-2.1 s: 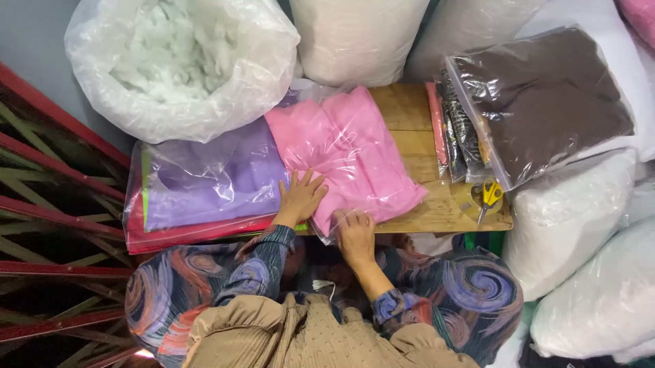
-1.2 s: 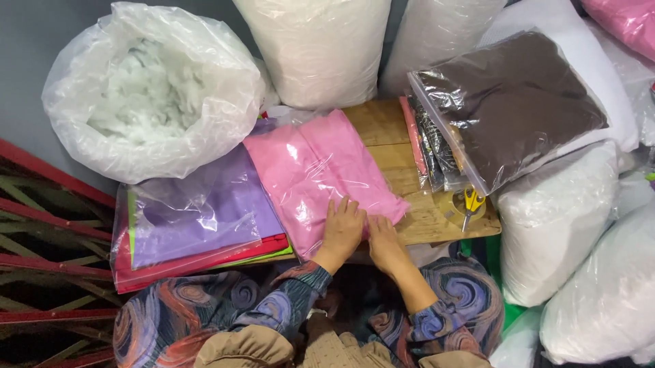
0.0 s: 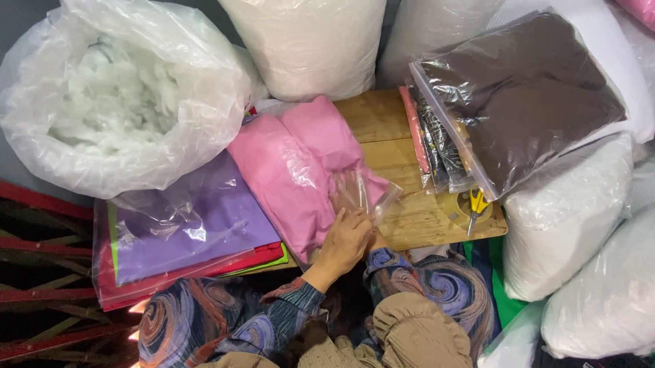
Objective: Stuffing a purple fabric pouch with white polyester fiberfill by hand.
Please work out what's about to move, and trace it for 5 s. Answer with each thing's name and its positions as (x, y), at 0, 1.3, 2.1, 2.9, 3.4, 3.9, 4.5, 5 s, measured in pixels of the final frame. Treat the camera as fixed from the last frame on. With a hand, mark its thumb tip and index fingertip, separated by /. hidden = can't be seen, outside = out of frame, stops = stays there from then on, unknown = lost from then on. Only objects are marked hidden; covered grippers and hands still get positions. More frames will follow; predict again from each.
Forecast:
pink fabric in clear zip bag: (305, 174) (300, 180) (298, 179) (297, 179) (296, 182) (299, 185) (296, 187) (298, 179)
left hand: (373, 232)/(369, 232) (310, 253)/(304, 257) (305, 250)/(298, 252) (302, 244)/(296, 248) (304, 243)/(298, 247) (307, 248)/(299, 251) (301, 246)/(294, 249) (303, 246)/(297, 242)
right hand: (355, 204)/(364, 193) (325, 277)/(311, 236) (324, 242)/(323, 240) (316, 239)/(318, 242) (314, 243)/(318, 246) (317, 247)/(322, 249) (321, 246)/(321, 246) (326, 239)/(326, 239)

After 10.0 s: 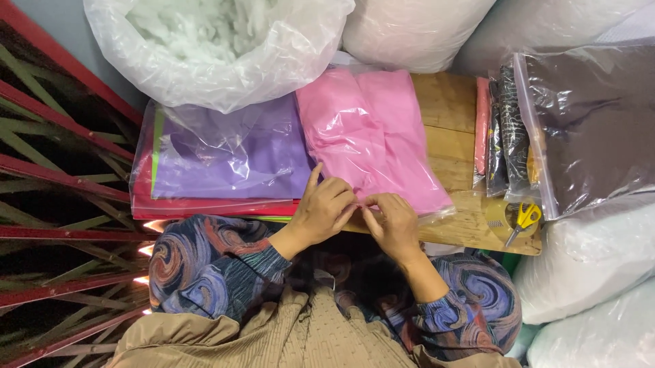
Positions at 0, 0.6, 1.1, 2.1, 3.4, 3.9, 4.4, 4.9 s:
left hand: (356, 203)/(351, 202) (353, 204)/(348, 200) (354, 207)/(349, 201) (347, 192)/(340, 198) (359, 198)/(356, 199) (363, 196)/(358, 199) (366, 194)/(361, 197) (368, 193)/(363, 195)
right hand: (363, 209)/(366, 205) (365, 207)/(366, 196) (365, 208)/(366, 195) (364, 210)/(363, 194) (364, 209)/(363, 193) (366, 206)/(367, 192) (369, 204)/(370, 190) (372, 207)/(375, 191)

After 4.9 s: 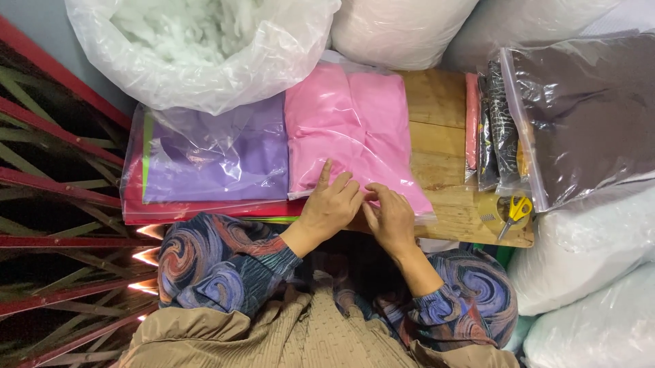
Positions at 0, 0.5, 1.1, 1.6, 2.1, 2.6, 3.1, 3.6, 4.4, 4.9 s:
right hand: (365, 204)/(368, 188) (364, 204)/(366, 188) (366, 203)/(368, 188) (368, 203)/(369, 187) (370, 203)/(373, 186) (369, 204)/(370, 187) (371, 202)/(373, 189) (378, 198)/(379, 186) (372, 199)/(376, 185) (381, 196)/(385, 183)

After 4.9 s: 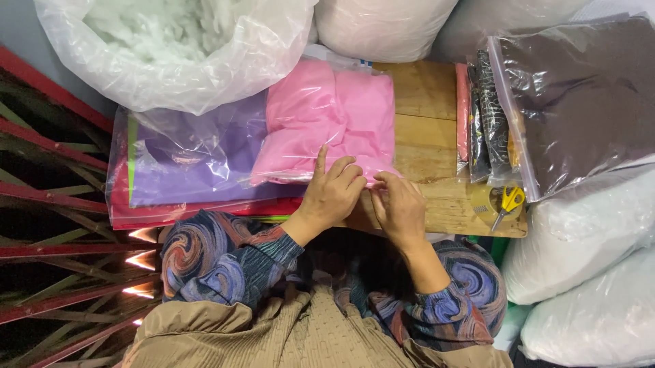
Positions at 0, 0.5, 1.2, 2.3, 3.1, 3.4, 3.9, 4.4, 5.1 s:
pink fabric in clear zip bag: (329, 127) (327, 127) (324, 129) (325, 130) (320, 133) (319, 132) (315, 133) (313, 136) (296, 143)
left hand: (362, 179)/(359, 182) (360, 176)/(357, 177) (362, 178)/(359, 181) (365, 180)/(359, 179) (366, 182)/(361, 184) (364, 180)/(360, 182) (362, 181)/(357, 183) (363, 186)/(359, 185) (348, 205)/(343, 202)
right hand: (372, 190)/(375, 176) (383, 183)/(385, 172) (373, 187)/(372, 174) (384, 187)/(385, 171) (375, 189)/(376, 173) (382, 187)/(386, 171) (383, 184)/(389, 170) (371, 190)/(373, 175) (352, 205)/(359, 185)

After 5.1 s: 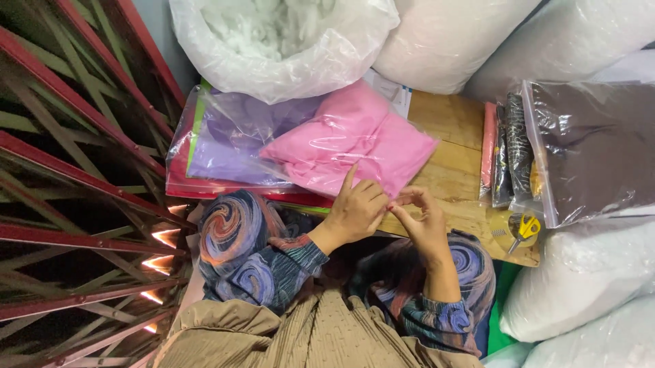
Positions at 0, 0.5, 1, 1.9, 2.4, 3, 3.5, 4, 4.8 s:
pink fabric in clear zip bag: (351, 145) (347, 171) (348, 163) (454, 213) (435, 229) (379, 173) (380, 171) (394, 165) (450, 182)
left hand: (388, 207)/(383, 203) (352, 184)/(349, 156) (348, 185)/(346, 156) (347, 212)/(322, 144) (357, 195)/(353, 207) (368, 170)/(359, 146) (329, 173)/(327, 150) (309, 189)/(309, 175) (350, 168)/(351, 163)
right hand: (390, 209)/(400, 192) (375, 181)/(391, 166) (362, 182)/(384, 160) (481, 271)/(530, 233) (532, 274)/(561, 244) (408, 169)/(425, 159) (386, 198)/(403, 181) (379, 198)/(376, 189) (579, 203)/(573, 195)

